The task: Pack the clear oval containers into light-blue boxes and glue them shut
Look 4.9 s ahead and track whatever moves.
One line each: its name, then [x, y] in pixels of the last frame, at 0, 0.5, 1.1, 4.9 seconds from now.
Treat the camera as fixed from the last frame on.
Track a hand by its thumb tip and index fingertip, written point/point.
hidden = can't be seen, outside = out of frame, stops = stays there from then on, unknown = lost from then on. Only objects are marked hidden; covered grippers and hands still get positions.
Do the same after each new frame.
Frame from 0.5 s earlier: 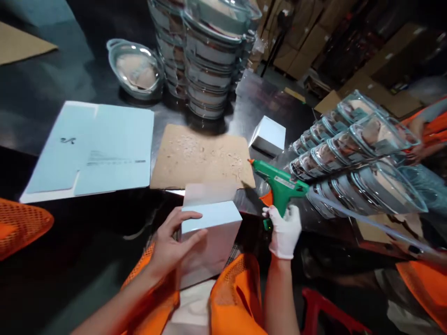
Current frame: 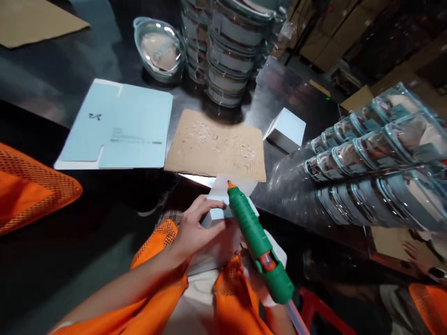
light-blue box: [222, 223] [222, 223] [213, 231] [225, 248]
green hot glue gun: [257, 240] [271, 228] [270, 181] [270, 184]
left hand: [223, 218]/[224, 210] [221, 221]/[219, 213] [213, 218]/[208, 211] unknown
right hand: [245, 244]/[244, 243] [254, 240]/[258, 242] [278, 183]/[271, 194] [246, 230]/[240, 229]

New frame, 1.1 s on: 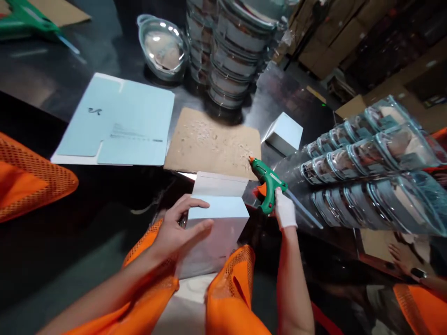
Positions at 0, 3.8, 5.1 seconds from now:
light-blue box: [213, 228] [223, 245] hidden
green hot glue gun: [268, 181] [269, 184] [296, 195]
right hand: [276, 183]/[268, 194] [244, 228]/[238, 228] [269, 225]/[263, 223]

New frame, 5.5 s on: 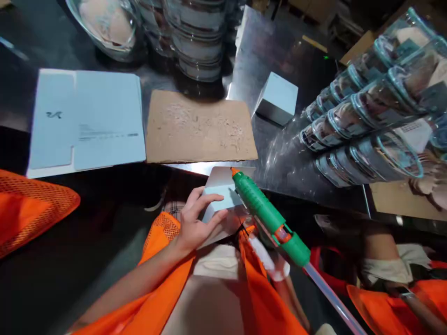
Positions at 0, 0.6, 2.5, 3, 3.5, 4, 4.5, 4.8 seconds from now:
light-blue box: [222, 207] [216, 206] [185, 204] [207, 225] [225, 213] [312, 57] [289, 82] [289, 82]
green hot glue gun: [282, 185] [269, 204] [263, 160] stops
left hand: [224, 206]/[221, 198] [213, 208]/[210, 200] [175, 201]/[179, 199] [189, 226]/[196, 222] [192, 177]/[201, 177] [197, 196]/[194, 181] [198, 196]/[200, 196] [239, 192]/[235, 172]

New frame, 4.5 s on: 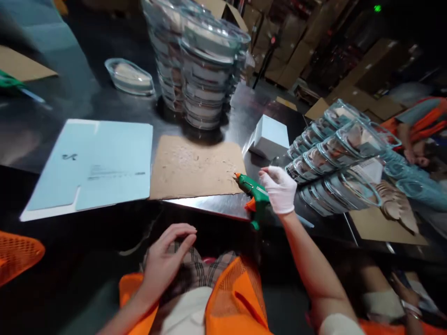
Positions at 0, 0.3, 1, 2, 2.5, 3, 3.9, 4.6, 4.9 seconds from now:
light-blue box: [94, 166] [94, 166] [94, 166] [94, 166] [94, 166] [102, 162] [174, 272] [219, 254] [223, 266]
left hand: [196, 231]/[195, 231] [237, 224]/[232, 205] [210, 218]/[211, 213] unknown
right hand: [261, 169]/[260, 167] [238, 211]/[238, 210] [220, 216]/[227, 217] [270, 140]/[274, 130] [271, 137]/[276, 126] [260, 210]/[252, 198] [216, 256]/[209, 257] [226, 267]/[235, 235] unknown

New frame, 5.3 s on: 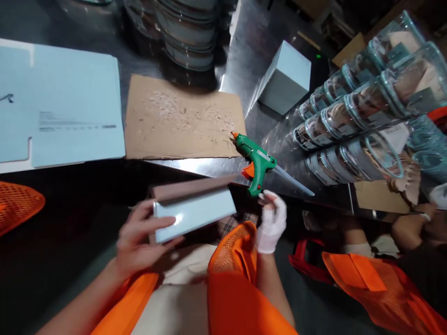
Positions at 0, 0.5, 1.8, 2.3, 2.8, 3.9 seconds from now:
light-blue box: [194, 212] [201, 200] [212, 208] [212, 207] [215, 206] [210, 226]
green hot glue gun: [254, 160] [258, 161] [297, 187] [282, 191] [269, 195] [260, 161]
left hand: [178, 225]/[177, 220] [179, 203]/[174, 194] [198, 203]/[196, 192] [210, 206]/[210, 196] [201, 207]/[199, 196] [186, 214]/[173, 193]
right hand: [267, 199]/[267, 190] [265, 175]/[267, 176] [274, 199]/[269, 208] unknown

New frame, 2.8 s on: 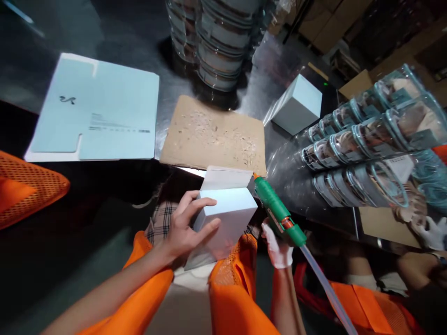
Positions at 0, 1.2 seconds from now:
light-blue box: [222, 216] [219, 236]
green hot glue gun: [278, 211] [274, 179]
left hand: [213, 215]/[213, 205] [201, 220]/[193, 199]
right hand: [262, 222]/[265, 224] [255, 246]/[236, 212]

